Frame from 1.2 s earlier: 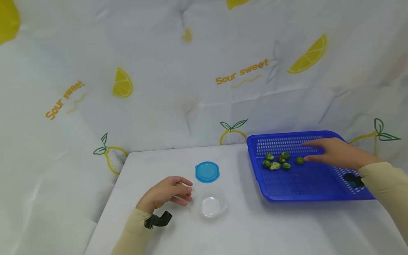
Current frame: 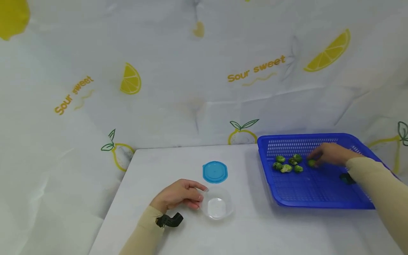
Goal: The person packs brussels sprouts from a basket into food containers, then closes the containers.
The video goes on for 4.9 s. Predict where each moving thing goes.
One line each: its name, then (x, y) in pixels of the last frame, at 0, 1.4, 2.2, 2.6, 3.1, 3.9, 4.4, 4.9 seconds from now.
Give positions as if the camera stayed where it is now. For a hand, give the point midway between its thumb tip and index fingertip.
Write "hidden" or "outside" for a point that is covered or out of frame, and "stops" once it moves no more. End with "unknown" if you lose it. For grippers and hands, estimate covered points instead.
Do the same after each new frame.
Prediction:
green brussels sprout: (312, 163) (226, 179) (211, 193) (211, 193) (210, 195) (209, 209) stops
right hand: (318, 164) (230, 180) (214, 195) (214, 196) (214, 196) (228, 184) (281, 161) (306, 157)

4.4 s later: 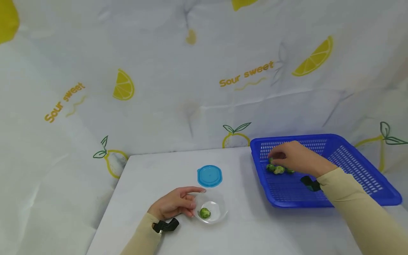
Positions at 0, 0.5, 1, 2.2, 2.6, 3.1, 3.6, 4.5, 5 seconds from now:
green brussels sprout: (289, 159) (289, 159) (289, 159) (291, 161) (295, 161) (272, 162) (234, 176) (212, 203) (213, 206)
right hand: (274, 162) (297, 158) (299, 158) (298, 161) (303, 162) (277, 163) (238, 178) (216, 208) (217, 211)

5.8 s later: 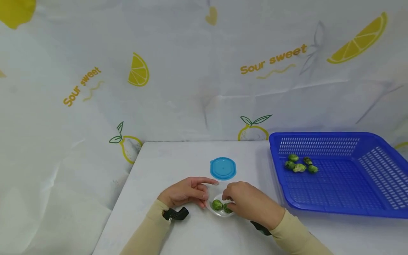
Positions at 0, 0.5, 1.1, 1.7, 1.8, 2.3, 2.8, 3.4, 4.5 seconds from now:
small dark brussels sprout: (307, 161) (307, 161) (307, 161) (307, 161) (307, 161) (307, 161) (305, 156) (265, 159) (219, 190)
right hand: (231, 206) (260, 185) (314, 158) (316, 160) (314, 161) (313, 163) (308, 159) (269, 162) (222, 195)

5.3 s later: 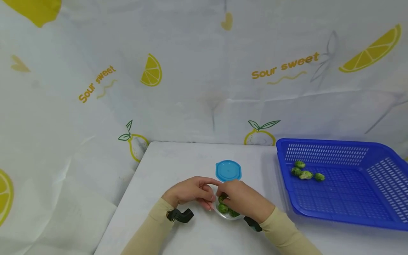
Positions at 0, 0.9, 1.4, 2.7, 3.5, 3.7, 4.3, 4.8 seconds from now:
pale green brussels sprout: (306, 175) (306, 175) hidden (306, 175) (310, 173) (314, 172) (292, 167) (252, 177)
right hand: (226, 202) (231, 193) (274, 177) (315, 176) (318, 175) (322, 174) (297, 170) (258, 178)

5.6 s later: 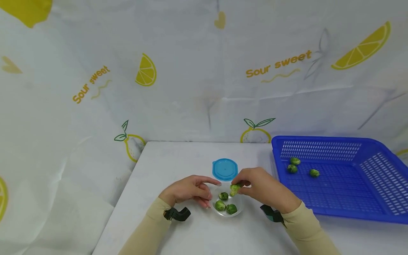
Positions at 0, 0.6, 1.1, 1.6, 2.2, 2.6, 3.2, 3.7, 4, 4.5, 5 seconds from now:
pale green brussels sprout: (235, 190) (231, 193) (231, 199) stops
green brussels sprout: (295, 161) (295, 161) (295, 161) (295, 161) (295, 161) (295, 161) (295, 161) (294, 161) (297, 161) (299, 162) (260, 165)
right hand: (240, 191) (236, 197) (235, 197) (244, 190) (303, 168) (308, 162) (303, 162) (300, 163) (302, 163) (304, 163) (266, 169)

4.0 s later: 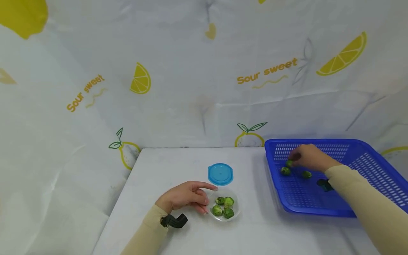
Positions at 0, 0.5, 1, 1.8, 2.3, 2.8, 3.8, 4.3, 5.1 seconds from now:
green brussels sprout: (290, 163) (291, 164) (255, 168) (218, 195) (216, 197) (215, 199) stops
right hand: (295, 165) (296, 165) (260, 171) (222, 196) (220, 199) (219, 202) (277, 175) (310, 171) (315, 175)

